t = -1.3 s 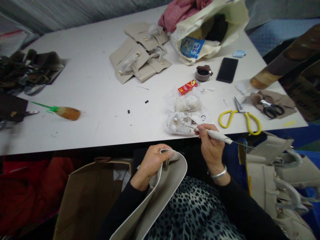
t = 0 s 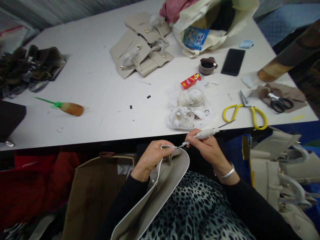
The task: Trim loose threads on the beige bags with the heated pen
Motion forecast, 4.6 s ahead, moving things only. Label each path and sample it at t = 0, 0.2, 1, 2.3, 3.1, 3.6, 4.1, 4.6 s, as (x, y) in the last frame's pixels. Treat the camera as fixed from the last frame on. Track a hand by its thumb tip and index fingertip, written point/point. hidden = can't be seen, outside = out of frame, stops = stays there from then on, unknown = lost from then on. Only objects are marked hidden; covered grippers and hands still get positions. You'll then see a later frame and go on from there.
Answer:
white heated pen: (205, 134) (202, 135) (200, 168) (207, 122) (205, 125) (205, 126) (204, 126) (211, 117)
beige handbag: (155, 193) (155, 194) (164, 176) (166, 159) stops
left hand: (177, 149)/(175, 149) (178, 150)/(175, 151) (174, 146)/(170, 148) (170, 139)/(167, 145) stops
right hand: (187, 138)/(186, 142) (185, 138)/(185, 144) (180, 159)/(178, 156) (198, 121)/(197, 114) (205, 123)/(195, 118) (206, 123)/(195, 118) (206, 122)/(195, 118) (201, 118)/(200, 112)

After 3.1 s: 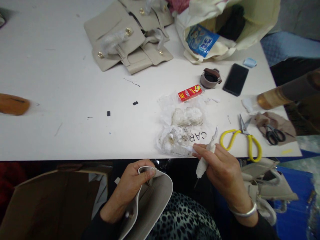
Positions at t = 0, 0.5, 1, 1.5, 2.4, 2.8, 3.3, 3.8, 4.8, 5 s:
white heated pen: (205, 161) (204, 161) (204, 161) (213, 151) (208, 148) (219, 158) (245, 236) outside outside outside
beige handbag: (149, 203) (149, 204) (148, 204) (147, 204) (140, 235) outside outside outside outside hidden
left hand: (156, 170)/(154, 173) (156, 170)/(154, 174) (157, 170)/(154, 174) (157, 170)/(154, 173) (159, 178)/(155, 179) (158, 190)/(154, 190) (138, 200)/(134, 190) (122, 217)/(120, 203) unknown
right hand: (203, 154)/(194, 149) (204, 154)/(194, 149) (205, 154)/(194, 150) (199, 148)/(200, 141) (195, 146)/(195, 134) (208, 152)/(211, 139) (221, 214)/(225, 204) outside outside outside/(136, 235)

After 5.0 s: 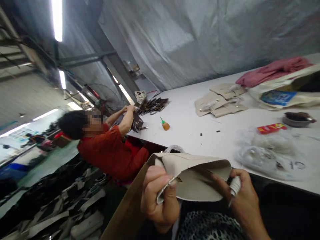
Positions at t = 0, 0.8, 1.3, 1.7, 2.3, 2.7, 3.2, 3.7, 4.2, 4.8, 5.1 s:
white heated pen: (235, 185) (221, 200) (226, 196) (230, 193) (237, 189) (248, 182) outside (311, 176) (303, 171) (294, 174) (294, 174)
beige handbag: (190, 177) (184, 183) (185, 184) (190, 187) (203, 196) (189, 183) (231, 198) (236, 197) (234, 195) (234, 202) (235, 204)
left hand: (169, 180)/(170, 181) (158, 165)/(159, 167) (156, 167)/(156, 175) (135, 170)/(142, 177) (222, 185)/(225, 172) (203, 156)/(201, 156) (241, 172)/(238, 174) (249, 173)/(246, 176) (248, 172)/(243, 174) (253, 178)/(248, 180) (254, 181)/(250, 183)
right hand: (215, 175)/(229, 178) (206, 196)/(205, 191) unknown

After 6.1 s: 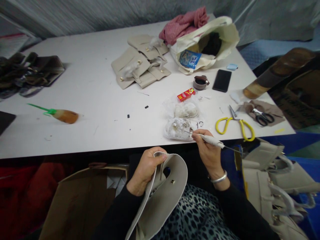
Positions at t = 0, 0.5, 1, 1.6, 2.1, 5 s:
white heated pen: (211, 140) (208, 139) (199, 146) (193, 147) (190, 149) hidden
beige handbag: (160, 197) (158, 197) (158, 199) (157, 201) (156, 203) hidden
right hand: (195, 133)/(194, 135) (192, 133)/(191, 134) (182, 147)/(181, 151) (175, 152)/(176, 155) (172, 150)/(172, 153) unknown

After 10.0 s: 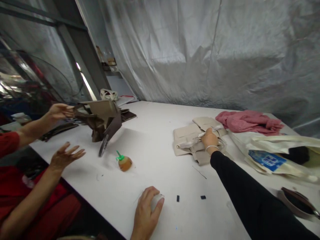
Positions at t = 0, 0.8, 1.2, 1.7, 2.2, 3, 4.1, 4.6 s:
left hand: (161, 198)/(160, 195) (106, 215)/(136, 196) unknown

